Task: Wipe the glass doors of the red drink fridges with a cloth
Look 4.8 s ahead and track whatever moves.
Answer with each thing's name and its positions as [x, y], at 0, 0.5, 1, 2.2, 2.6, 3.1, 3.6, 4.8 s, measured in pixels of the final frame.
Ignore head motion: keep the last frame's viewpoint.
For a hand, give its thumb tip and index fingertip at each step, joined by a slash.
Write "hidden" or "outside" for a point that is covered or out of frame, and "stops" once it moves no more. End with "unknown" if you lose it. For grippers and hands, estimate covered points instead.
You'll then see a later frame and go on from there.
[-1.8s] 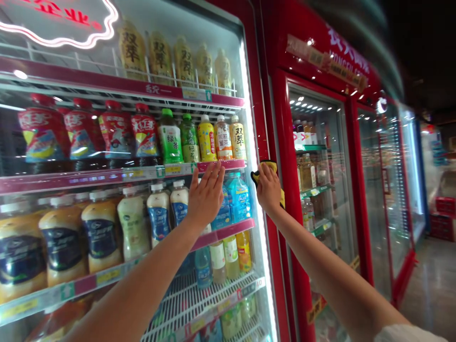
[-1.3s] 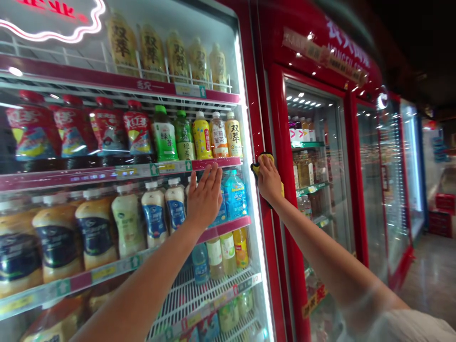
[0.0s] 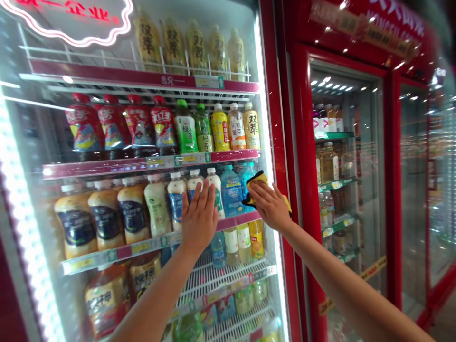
yellow cloth with black trim: [264, 193] [252, 201] [238, 208] [201, 198] [177, 227] [156, 238] [134, 239] [58, 233]
left hand: [213, 207]/[214, 184] [202, 214]/[202, 189] [170, 224]/[166, 197] [115, 238]/[90, 215] [96, 245]/[72, 220] [72, 255]/[35, 233] [59, 267]/[30, 242] outside
right hand: [259, 196]/[248, 184] [243, 206]/[232, 195] [226, 215]/[213, 204] [188, 204]/[179, 189] [167, 229]/[146, 222] [149, 240]/[123, 231] [127, 241]/[99, 231] [39, 250]/[1, 236]

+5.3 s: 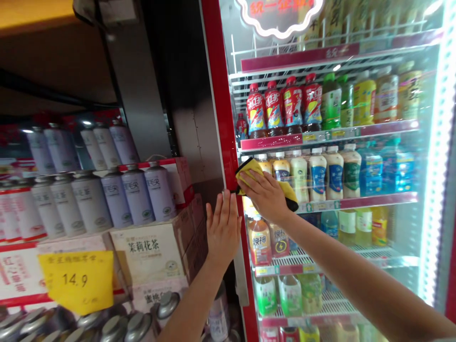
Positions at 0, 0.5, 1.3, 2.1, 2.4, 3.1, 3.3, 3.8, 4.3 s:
yellow cloth with black trim: [264, 183] [256, 182] [270, 217] [291, 210] [288, 190] [243, 200] [240, 202] [245, 230] [258, 300]
left hand: [236, 216]/[233, 196] [233, 227]/[231, 207] [237, 237]/[236, 216] [248, 216]/[247, 195] [245, 220]/[244, 199] [223, 225]/[215, 202] [227, 217]/[226, 191] [229, 242]/[236, 221] [241, 317]/[249, 294]
right hand: [250, 194]/[237, 185] [241, 193]/[228, 187] [257, 224]/[242, 220] [274, 212]/[264, 199] [272, 198]/[259, 187] [233, 208]/[223, 202] [235, 213]/[228, 205] [244, 237]/[233, 225] [255, 308]/[244, 300]

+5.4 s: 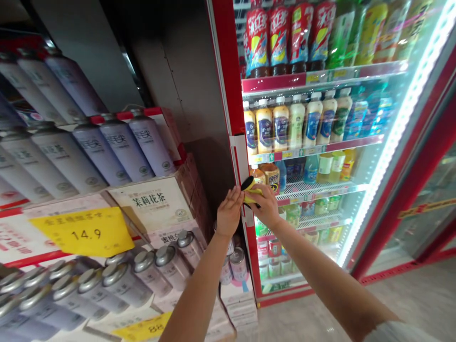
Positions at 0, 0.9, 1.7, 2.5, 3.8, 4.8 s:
yellow cloth with black trim: [252, 193] [251, 183] [254, 216] [252, 178] [274, 193] [307, 179]
left hand: [238, 202]/[246, 190] [236, 191]/[244, 177] [242, 225]/[249, 213] [242, 192]/[241, 171] [251, 204]/[251, 186] [266, 204]/[270, 184]
right hand: [250, 198]/[244, 195] [251, 184]/[242, 182] [254, 219]/[247, 219] [253, 182]/[245, 173] [256, 204]/[248, 202] [297, 181]/[294, 168]

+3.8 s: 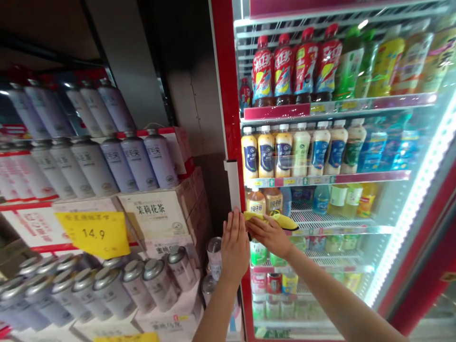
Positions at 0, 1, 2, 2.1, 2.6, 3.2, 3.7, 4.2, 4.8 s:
yellow cloth with black trim: [271, 222] [309, 213] [345, 206] [342, 205] [355, 200] [370, 185] [397, 185] [421, 183] [436, 198]
left hand: [242, 233]/[242, 215] [259, 234]/[262, 215] [287, 219]/[284, 196] [289, 218]/[285, 195] [309, 215]/[322, 192] [319, 210]/[337, 192] [332, 212]/[347, 192] [351, 211]/[375, 192] [360, 212]/[386, 193]
right hand: [250, 232]/[242, 227] [298, 212]/[294, 198] [335, 207]/[338, 192] [332, 208]/[327, 194] [342, 206]/[345, 189] [353, 193]/[360, 176] [382, 195]/[393, 178] [404, 191]/[415, 173] [420, 200]/[430, 182]

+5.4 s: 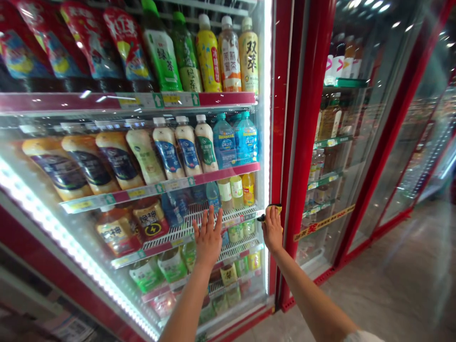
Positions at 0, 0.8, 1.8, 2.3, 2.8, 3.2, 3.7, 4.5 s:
yellow cloth with black trim: [271, 217] [249, 212] [220, 227] [209, 233] [193, 241] [182, 254] [183, 255] [181, 259]
left hand: [217, 232]/[221, 211] [204, 242]/[203, 221] [176, 259]/[173, 236] [157, 270]/[150, 248] [131, 281]/[127, 261] [132, 280]/[125, 262] [135, 282]/[128, 263] [141, 283]/[136, 260]
right hand: [265, 219]/[268, 204] [245, 218]/[241, 204] [212, 236]/[207, 220] [201, 239]/[199, 221] [185, 248]/[181, 230] [173, 264]/[159, 252] [175, 268]/[164, 254] [174, 271]/[163, 255]

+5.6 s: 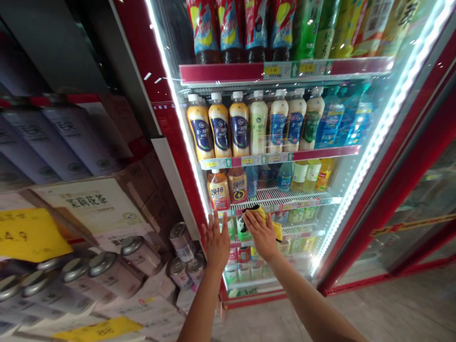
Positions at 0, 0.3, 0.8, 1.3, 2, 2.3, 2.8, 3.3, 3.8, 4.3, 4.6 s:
yellow cloth with black trim: [261, 221] [260, 222] [263, 221] [258, 220] [236, 233] [238, 240] [233, 238] [236, 239] [238, 246] [244, 250] [262, 238]
left hand: [225, 233]/[226, 213] [226, 232]/[227, 213] [222, 238]/[222, 218] [215, 253]/[218, 233] [207, 272]/[212, 252] [206, 276]/[210, 256] [199, 281]/[203, 258] [206, 270]/[209, 248] [205, 257]/[208, 237] [206, 257]/[210, 237] [216, 255]/[224, 235]
right hand: [251, 226]/[241, 212] [250, 226]/[240, 215] [252, 224]/[240, 214] [248, 224]/[237, 214] [226, 239]/[215, 229] [225, 246]/[212, 240] [221, 247]/[209, 239] [224, 247]/[211, 239] [224, 251]/[212, 246] [232, 254]/[218, 249] [256, 242]/[250, 228]

